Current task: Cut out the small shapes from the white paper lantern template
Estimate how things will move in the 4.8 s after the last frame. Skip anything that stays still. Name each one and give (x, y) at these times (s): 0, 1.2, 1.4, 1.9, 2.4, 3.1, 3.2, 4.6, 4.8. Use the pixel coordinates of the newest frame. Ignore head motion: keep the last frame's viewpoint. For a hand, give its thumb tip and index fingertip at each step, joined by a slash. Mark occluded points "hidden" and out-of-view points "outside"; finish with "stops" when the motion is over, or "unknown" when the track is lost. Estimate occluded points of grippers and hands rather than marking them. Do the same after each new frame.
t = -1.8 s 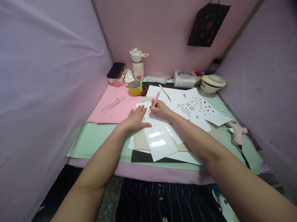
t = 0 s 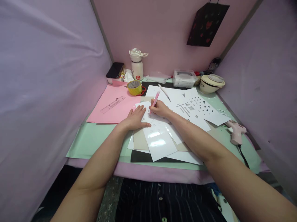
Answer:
pink pen-style craft knife: (155, 101) (162, 107) (162, 109) (161, 112) (160, 112) (160, 113) (160, 114) stops
right hand: (150, 108)/(154, 107) (152, 109)/(155, 111) (154, 113)/(154, 113) (153, 114)/(154, 116) stops

